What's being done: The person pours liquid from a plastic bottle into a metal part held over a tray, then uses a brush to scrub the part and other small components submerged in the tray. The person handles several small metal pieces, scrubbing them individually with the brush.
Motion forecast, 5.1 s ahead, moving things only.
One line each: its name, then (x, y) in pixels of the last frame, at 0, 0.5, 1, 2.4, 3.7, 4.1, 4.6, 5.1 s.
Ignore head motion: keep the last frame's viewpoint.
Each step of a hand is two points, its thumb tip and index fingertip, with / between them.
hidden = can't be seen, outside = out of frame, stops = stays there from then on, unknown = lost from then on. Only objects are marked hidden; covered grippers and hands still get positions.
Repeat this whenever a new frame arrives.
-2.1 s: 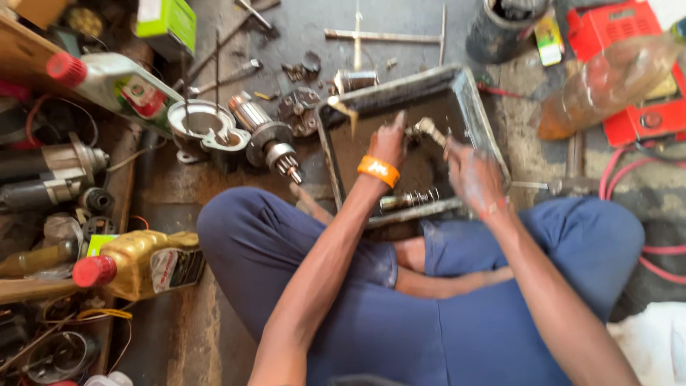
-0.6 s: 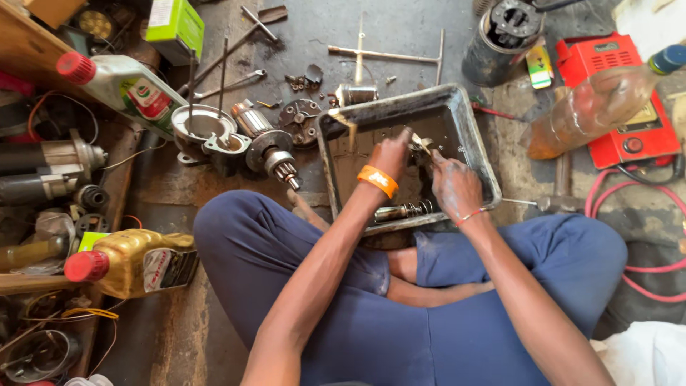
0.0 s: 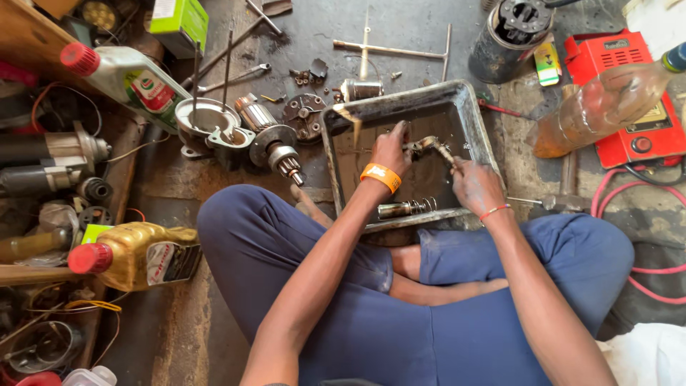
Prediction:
forked metal lever: (420, 145) (415, 154) (416, 152) (437, 147) (408, 129) (409, 127) (424, 133) (425, 140)
white toothbrush: (450, 159) (436, 161) (444, 171) (444, 164) (461, 152) (441, 149) (441, 152) (437, 160)
left hand: (408, 151)/(407, 136) (404, 157)/(405, 133) (401, 162)/(401, 161) (418, 155)/(425, 143) (400, 131)/(406, 138) (409, 132)/(409, 135) (421, 139)/(418, 138) (420, 141)/(417, 140)
right hand: (457, 172)/(457, 164) (444, 171)/(442, 162) (454, 180)/(450, 176) (440, 170)/(436, 180) (466, 163)/(463, 151) (449, 161)/(442, 143) (449, 165)/(443, 150) (443, 166)/(431, 156)

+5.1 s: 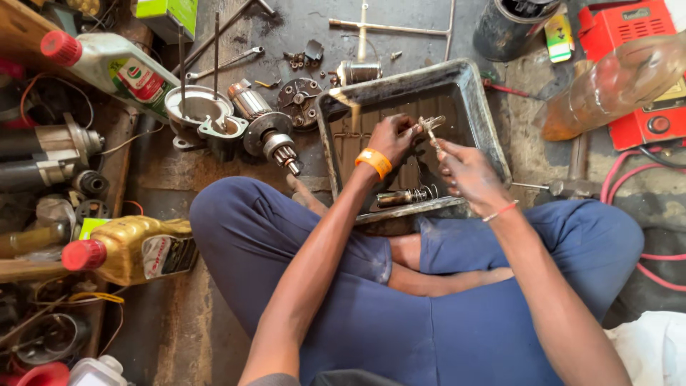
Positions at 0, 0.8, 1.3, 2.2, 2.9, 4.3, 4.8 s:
forked metal lever: (426, 125) (410, 125) (410, 132) (409, 132) (420, 126) (419, 134) (416, 131)
white toothbrush: (437, 147) (443, 142) (423, 157) (440, 141) (430, 145) (433, 152) (436, 149)
left hand: (420, 127)/(417, 126) (404, 132)/(412, 128) (399, 137)/(403, 139) (403, 143)/(401, 133) (404, 136)/(404, 121) (399, 143)/(390, 105) (396, 147)/(394, 106)
right hand: (444, 153)/(432, 143) (447, 157)/(440, 138) (434, 163)/(427, 149) (449, 153)/(449, 139) (438, 157)/(435, 145) (435, 159)/(431, 148) (442, 162)/(440, 152)

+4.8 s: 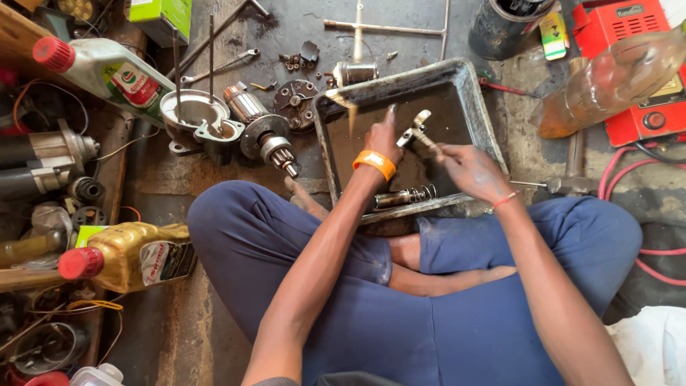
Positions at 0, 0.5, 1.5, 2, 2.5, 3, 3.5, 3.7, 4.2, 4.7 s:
forked metal lever: (413, 129) (421, 138) (412, 126) (417, 127) (421, 127) (411, 128) (420, 132) (416, 135) (419, 143) (421, 140)
white toothbrush: (433, 147) (457, 181) (466, 179) stops
clear plastic bottle with blue cap: (608, 85) (608, 85) (608, 85) (617, 77) (613, 70) (624, 51) (589, 64) (567, 69) (560, 71) (558, 72)
left hand: (392, 145)/(390, 104) (408, 136)/(416, 131) (420, 125)/(412, 130) (424, 127)/(416, 138) (426, 128)/(417, 136) (413, 126)/(414, 124) (422, 134)/(421, 136) (417, 136)/(423, 133) (417, 141)/(425, 130) (418, 145)/(425, 128)
right hand: (440, 160)/(438, 150) (470, 193)/(475, 186) (606, 133)/(553, 135) (661, 101)/(579, 91) (646, 81)/(587, 71) (622, 63)/(596, 57) (538, 93)/(566, 68) (531, 97)/(572, 67) (526, 96)/(558, 72) (528, 98)/(562, 70)

